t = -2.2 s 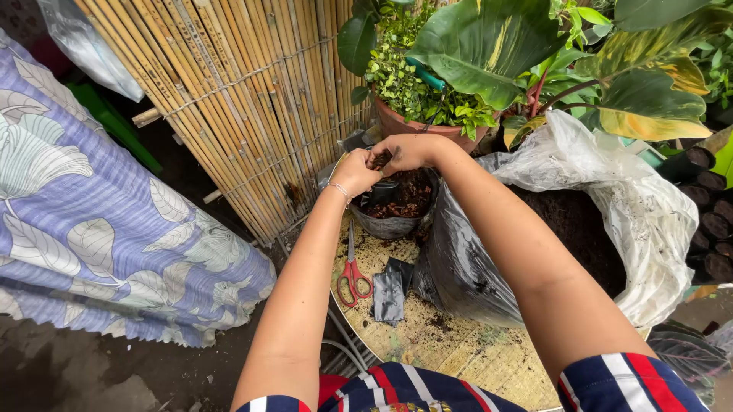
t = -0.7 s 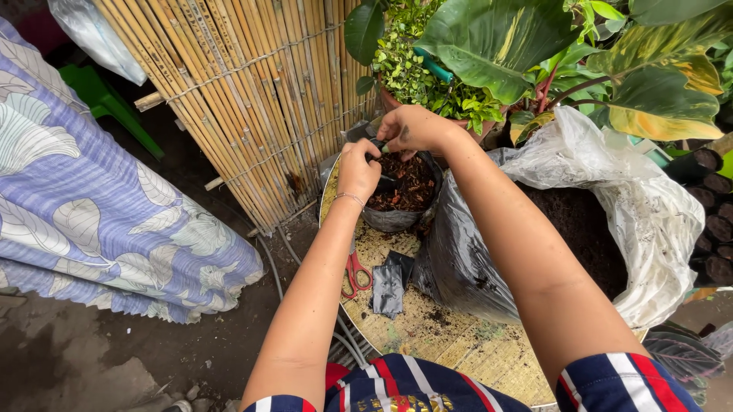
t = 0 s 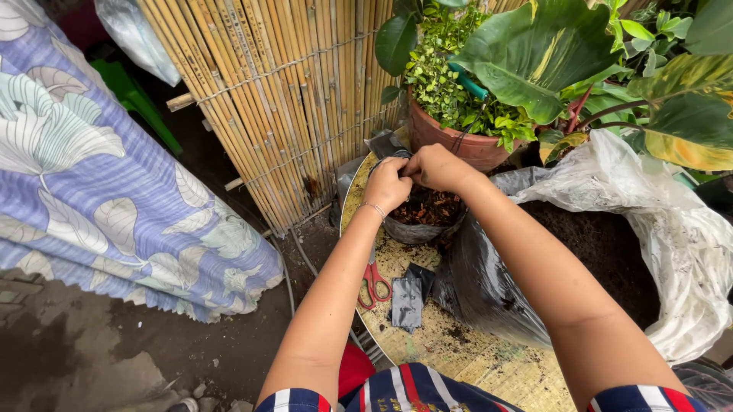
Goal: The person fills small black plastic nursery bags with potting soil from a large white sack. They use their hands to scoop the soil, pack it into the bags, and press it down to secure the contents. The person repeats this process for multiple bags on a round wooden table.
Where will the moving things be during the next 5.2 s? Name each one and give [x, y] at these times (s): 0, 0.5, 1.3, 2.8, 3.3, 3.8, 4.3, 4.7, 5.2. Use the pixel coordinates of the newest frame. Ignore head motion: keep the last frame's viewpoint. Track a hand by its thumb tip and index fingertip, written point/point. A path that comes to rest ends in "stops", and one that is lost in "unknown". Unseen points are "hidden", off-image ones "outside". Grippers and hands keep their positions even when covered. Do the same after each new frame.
left hand: [406, 179]/[408, 161] [395, 171]/[395, 157] [398, 185]/[420, 166] [401, 170]/[418, 167] [399, 168]/[404, 166] [400, 165]/[403, 162] [425, 153]/[429, 148] [400, 168]/[407, 163] [392, 174]/[416, 162]
right hand: [415, 179]/[406, 172] [436, 187]/[439, 167] [431, 200]/[438, 182] [405, 189]/[411, 173] [432, 188]/[440, 174] [402, 221]/[430, 185] [423, 198]/[428, 185] [413, 167]/[419, 154] [401, 184]/[397, 174]

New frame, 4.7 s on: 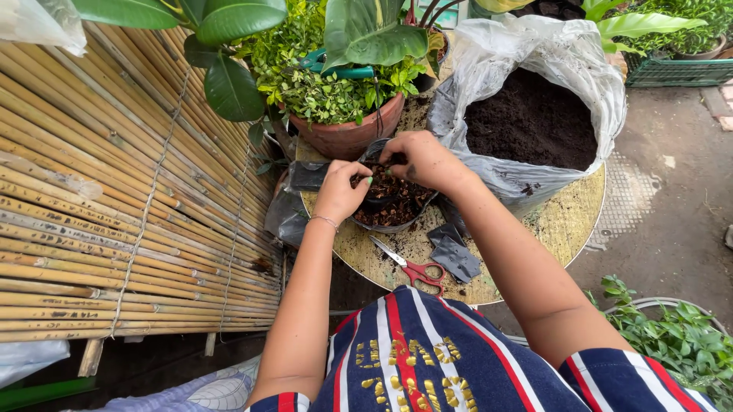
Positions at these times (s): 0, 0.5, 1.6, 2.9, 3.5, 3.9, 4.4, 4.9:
small black plastic nursery bag: [383, 183] [373, 186] [371, 190] [377, 196] [382, 182] [429, 145] [511, 128] [520, 134]
left hand: [368, 181]/[367, 173] [367, 192]/[369, 164] [346, 192]/[356, 183] [359, 177]/[360, 182] [365, 171]/[362, 167] [414, 113]/[416, 113] [504, 95]/[500, 100] [512, 101]/[505, 114]
right hand: [394, 171]/[386, 157] [383, 191]/[372, 188] [379, 176]/[368, 164] [393, 197]/[371, 178] [398, 209]/[387, 198] [471, 150]/[467, 129] [530, 122]/[540, 88] [523, 115]/[521, 99]

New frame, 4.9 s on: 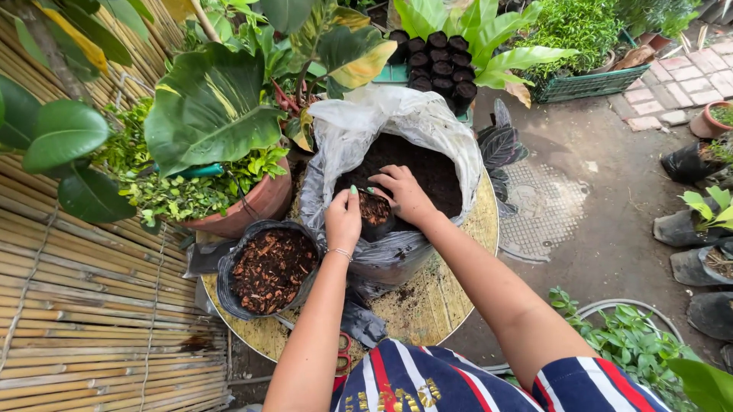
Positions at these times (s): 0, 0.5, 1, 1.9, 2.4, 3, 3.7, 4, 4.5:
small black plastic nursery bag: [374, 214] [391, 217] [392, 209] [379, 214] [379, 220] [380, 216] [372, 214] stops
left hand: [355, 187]/[357, 196] [377, 190]/[374, 184] [380, 215]/[375, 201] [363, 214]/[357, 192] [364, 208]/[361, 191] [373, 204]/[374, 193] [372, 214]/[349, 178] [383, 240]/[350, 176] [385, 236]/[343, 183]
right hand: [374, 195]/[370, 180] [405, 149]/[399, 156] [391, 149]/[394, 158] [401, 203]/[370, 183] [415, 187]/[409, 165] [385, 190]/[371, 168] [386, 196]/[388, 190] [400, 188]/[402, 183] [408, 162]/[406, 164]

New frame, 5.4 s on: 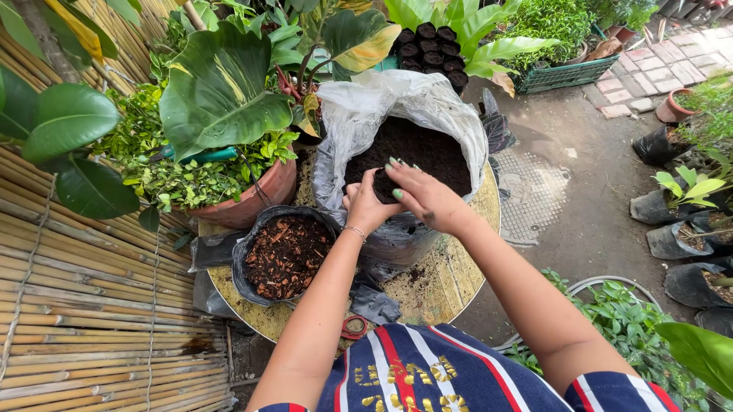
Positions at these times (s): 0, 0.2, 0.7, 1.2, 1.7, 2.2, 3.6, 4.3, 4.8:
small black plastic nursery bag: [387, 188] [387, 191] [393, 195] [403, 192] [387, 196] [385, 201] [390, 193] stops
left hand: [407, 209]/[377, 170] [400, 209]/[379, 172] [412, 220]/[381, 172] [397, 189]/[387, 173] [375, 176]/[380, 173] [373, 186]/[369, 195] [385, 165]/[380, 166] [384, 171]/[387, 166] [379, 173]/[373, 161]
right hand: [398, 196]/[388, 171] [393, 208]/[383, 182] [386, 191]/[387, 166] [425, 165]/[415, 162] [395, 200]/[401, 165] [381, 219]/[381, 180] [400, 175]/[400, 173] [390, 179]/[397, 172] [387, 182]/[394, 172]

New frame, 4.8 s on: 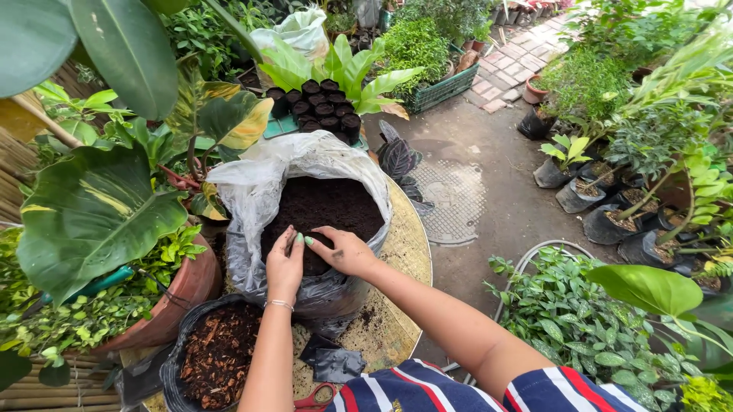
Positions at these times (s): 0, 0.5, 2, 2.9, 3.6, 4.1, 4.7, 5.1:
small black plastic nursery bag: [314, 254] [315, 252] [393, 247] [396, 256] [401, 256] [411, 252] [419, 247] [421, 240]
left hand: [301, 236]/[293, 226] [303, 253]/[277, 252] [298, 276]/[294, 282] [343, 372]/[333, 358] [405, 289]/[400, 296] [417, 268]/[420, 281] [412, 261]/[410, 268] [437, 263]/[419, 243]
right hand: [309, 244]/[315, 231] [323, 261]/[326, 221] [390, 265]/[394, 226] [395, 274]/[404, 236] [411, 250]/[410, 242] [426, 261]/[407, 238] [418, 246]/[418, 240] [419, 235]/[418, 239]

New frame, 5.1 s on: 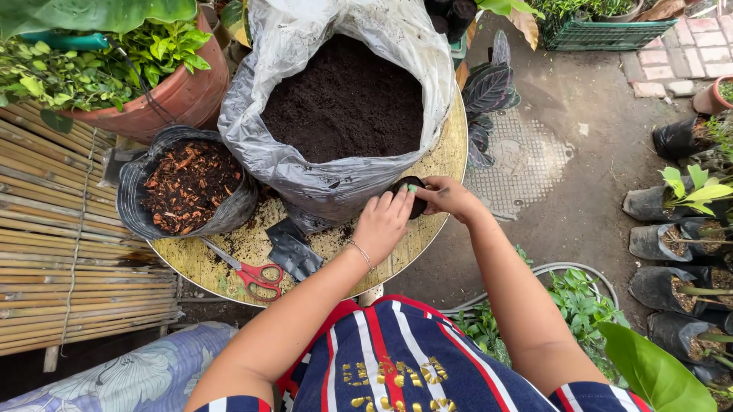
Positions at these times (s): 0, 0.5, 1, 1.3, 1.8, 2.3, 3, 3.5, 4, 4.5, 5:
small black plastic nursery bag: [410, 197] [408, 196] [388, 205] [364, 215] stops
small black plastic nursery bag: [286, 235] [286, 235] [286, 235] [286, 230] [299, 227] [287, 192] [303, 118] [321, 128] [342, 128] [338, 127] [313, 127]
left hand: [407, 229]/[405, 198] [395, 219]/[402, 198] [309, 247]/[304, 243] [275, 262]/[285, 246] [279, 252]/[286, 251] [235, 208]/[232, 200] [262, 127]/[253, 107] [270, 127]/[269, 106] [279, 164]/[276, 137] [286, 175]/[293, 164] [270, 152]/[257, 108]
right hand: [416, 189]/[415, 193] [412, 184]/[410, 190] [392, 196]/[398, 175] [333, 214]/[328, 194] [262, 212]/[250, 195] [251, 196]/[242, 184] [279, 135]/[288, 140] [317, 149]/[330, 146] [355, 126]/[360, 110] [348, 130]/[341, 106] [307, 164]/[286, 154]

